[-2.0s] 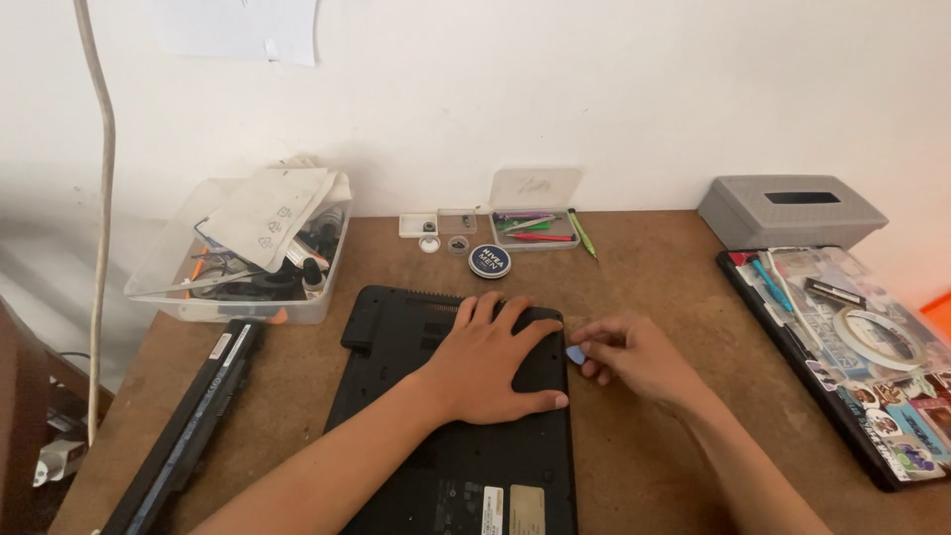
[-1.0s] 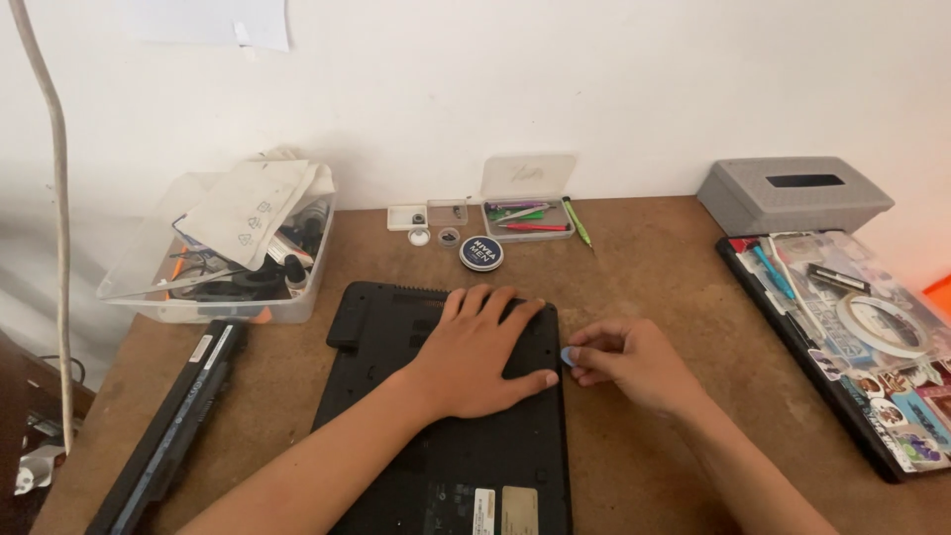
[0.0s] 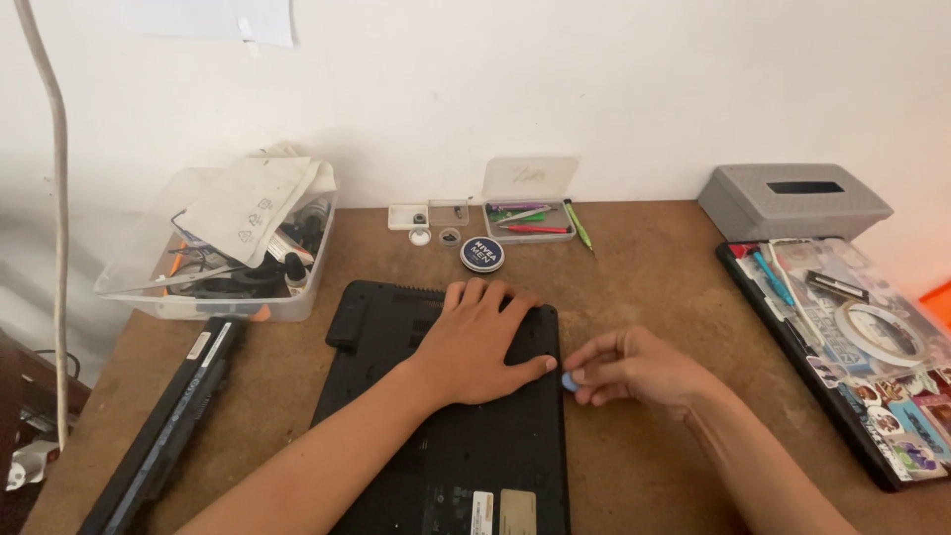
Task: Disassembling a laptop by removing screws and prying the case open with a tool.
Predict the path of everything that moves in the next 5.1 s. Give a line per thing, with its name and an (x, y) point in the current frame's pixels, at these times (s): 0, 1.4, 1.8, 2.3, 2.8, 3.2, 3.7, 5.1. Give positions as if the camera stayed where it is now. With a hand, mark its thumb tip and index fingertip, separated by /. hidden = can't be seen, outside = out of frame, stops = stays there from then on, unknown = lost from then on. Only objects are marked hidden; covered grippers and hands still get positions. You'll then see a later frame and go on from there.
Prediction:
black laptop: (441, 425) (430, 411) (429, 413) (427, 418) (430, 424) (478, 432) (478, 435) (469, 475)
small blue pry pick: (569, 382) (565, 460) (557, 383) (592, 399) hidden hidden hidden (412, 313)
left hand: (552, 362)/(535, 305) (510, 311)/(477, 283) (505, 311)/(477, 288) (477, 318)/(457, 285) (404, 447)/(315, 404) outside/(395, 515) outside/(429, 527) (340, 326)/(352, 317)
right hand: (575, 381)/(569, 372) (569, 454)/(563, 415) (559, 380)/(561, 355) (594, 397)/(574, 394) (586, 469)/(563, 473) (606, 397)/(608, 423) (554, 342)/(565, 367) (416, 313)/(410, 304)

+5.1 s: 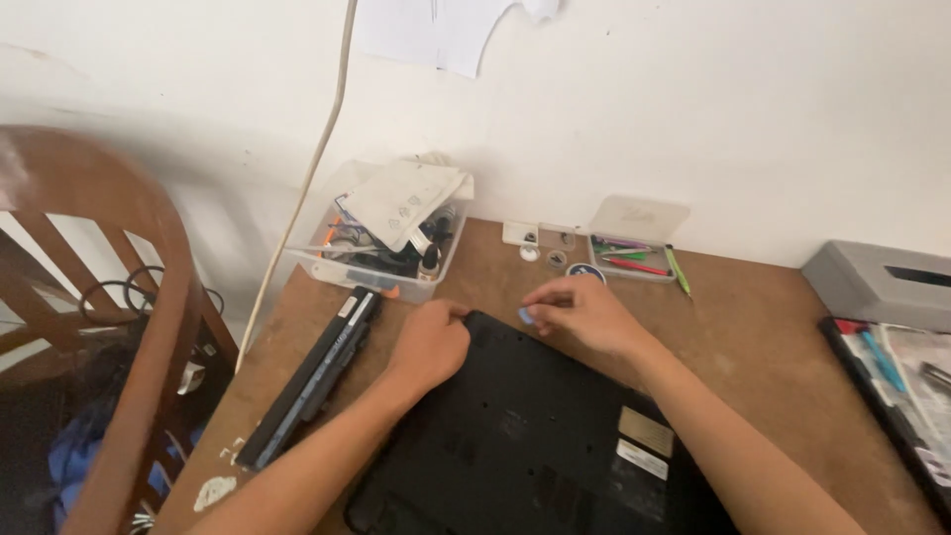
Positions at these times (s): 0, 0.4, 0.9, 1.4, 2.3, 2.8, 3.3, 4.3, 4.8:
small blue pry pick: (526, 315) (488, 306) (487, 309) (493, 311) (502, 318) (507, 320) (511, 321) (495, 315) (497, 316)
left hand: (460, 314)/(465, 309) (454, 318)/(466, 307) (477, 330)/(464, 313) (481, 321)/(466, 311) (481, 314)/(466, 314) stops
right hand: (531, 315)/(524, 307) (487, 300)/(477, 303) (484, 306)/(473, 306) (484, 308)/(480, 303) (504, 317)/(504, 310) (508, 317)/(509, 310) (508, 319)/(508, 312) (494, 313)/(493, 310) (495, 313)/(489, 310)

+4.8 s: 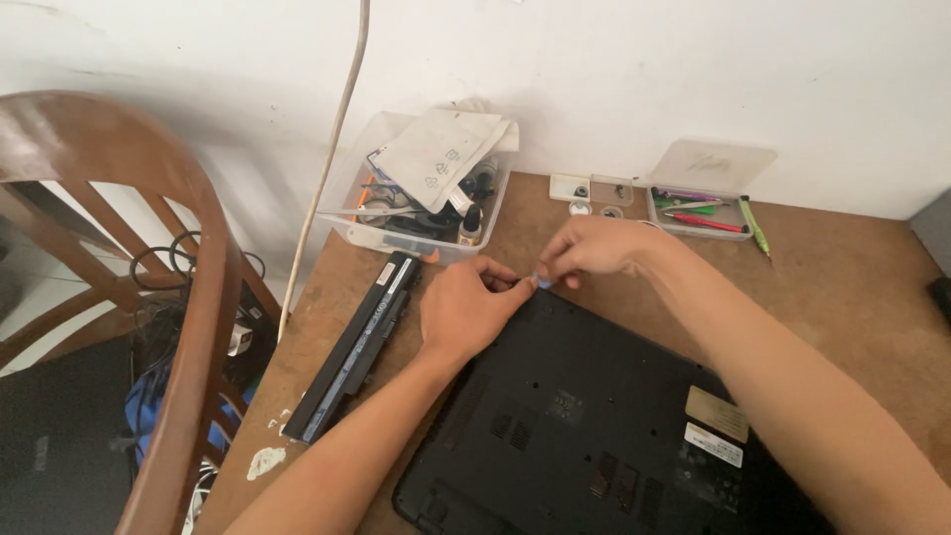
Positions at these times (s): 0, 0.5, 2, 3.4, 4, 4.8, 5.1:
black laptop: (617, 456) (625, 464) (630, 470) (616, 466) stops
small blue pry pick: (544, 282) (609, 313) (663, 339) (850, 432) (816, 416) (559, 292) (532, 277)
left hand: (533, 284)/(511, 282) (538, 285)/(511, 284) (660, 461)/(639, 348) (619, 331)/(547, 299) (556, 335)/(538, 283) (537, 329)/(511, 271) (524, 314)/(502, 275)
right hand: (542, 278)/(535, 275) (610, 310)/(602, 307) (662, 339)/(652, 340) (850, 431)/(856, 446) (806, 412)/(786, 413) (556, 292)/(555, 296) (530, 272)/(529, 274)

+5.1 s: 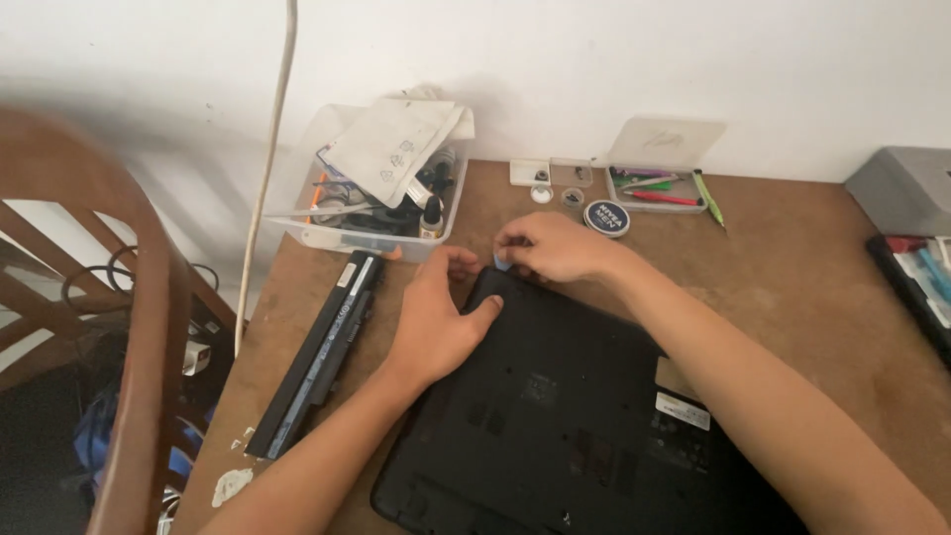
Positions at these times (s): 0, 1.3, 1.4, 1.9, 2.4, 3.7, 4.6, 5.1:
black laptop: (600, 437) (601, 439) (598, 437) (593, 437) (615, 437) (623, 391) (590, 383) (598, 381)
small blue pry pick: (502, 263) (692, 339) (735, 356) (760, 366) (795, 381) (813, 346) (815, 353) (817, 352)
left hand: (496, 301)/(472, 264) (511, 308)/(495, 267) (508, 304)/(494, 267) (505, 306)/(495, 268) outside/(682, 460) (692, 470)/(663, 348) (793, 306)/(761, 304) (813, 307)/(778, 316)
right hand: (500, 258)/(498, 260) (688, 331)/(671, 336) (737, 352)/(723, 357) (758, 366)/(744, 371) (795, 379)/(786, 390) (822, 346)/(808, 338) (825, 351)/(809, 346) (828, 352)/(812, 344)

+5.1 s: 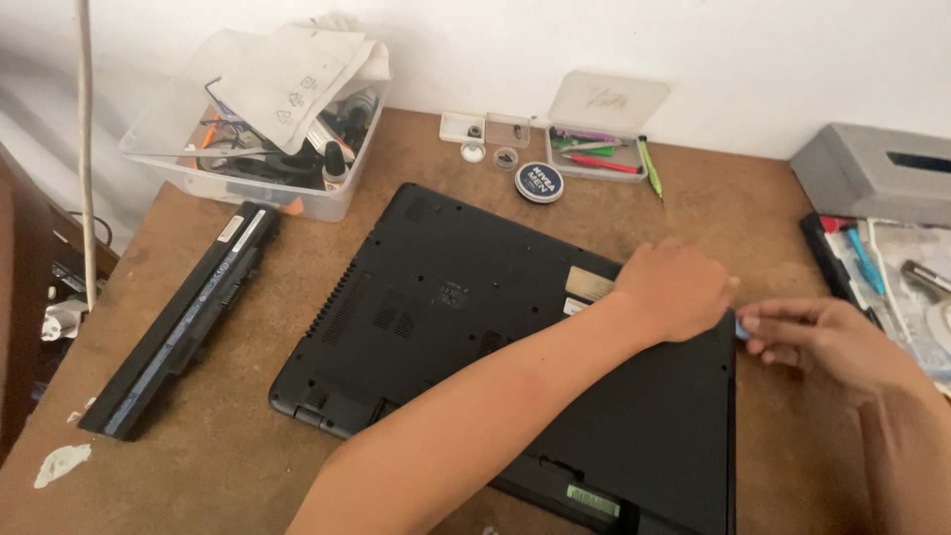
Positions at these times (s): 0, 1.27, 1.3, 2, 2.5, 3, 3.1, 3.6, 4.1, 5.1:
black laptop: (520, 354) (501, 352) (504, 350) (524, 351) (518, 355) (501, 361) (501, 356) (508, 354) (513, 351) (515, 350)
small blue pry pick: (741, 328) (734, 459) (737, 471) outside outside (572, 503) (526, 480) (561, 507) (586, 512) (584, 498)
left hand: (735, 281)/(704, 290) (769, 279)/(742, 277) (766, 282)/(739, 280) (467, 274)/(456, 246) (377, 310)/(384, 286) (325, 306)/(324, 285) (335, 305)/(333, 283) (357, 310)/(352, 281) (349, 304)/(349, 284) (357, 308)/(349, 283)
right hand: (751, 328)/(738, 321) (741, 454)/(726, 446) (741, 467)/(727, 460) outside outside (568, 518)/(569, 487) (517, 515)/(522, 469) outside/(571, 501) outside/(593, 513) (607, 525)/(594, 500)

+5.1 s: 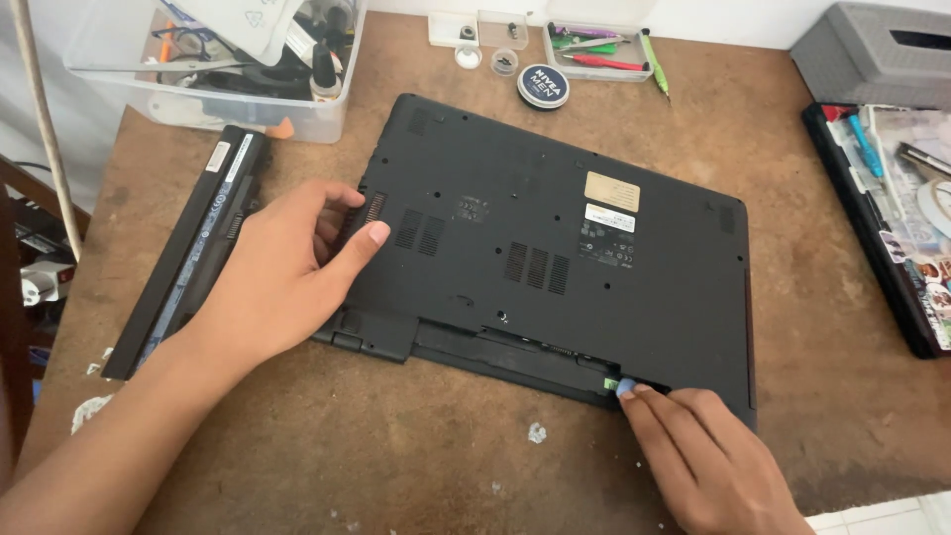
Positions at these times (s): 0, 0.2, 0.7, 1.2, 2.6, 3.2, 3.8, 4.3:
small blue pry pick: (626, 388) (620, 386) (608, 383) (583, 373) (418, 391) (368, 399) (357, 385) (377, 385)
left hand: (377, 229)/(360, 207) (379, 228)/(358, 206) (380, 227)/(361, 208) (379, 227)/(360, 209) (371, 254)/(355, 185) (375, 244)/(353, 194) (372, 243)/(362, 191) (371, 244)/(376, 247)
right hand: (649, 408)/(636, 388) (642, 409)/(627, 388) (622, 427)/(612, 386) (602, 401)/(585, 375) (426, 426)/(410, 411) (364, 421)/(361, 418) (348, 403)/(348, 407) (367, 391)/(393, 446)

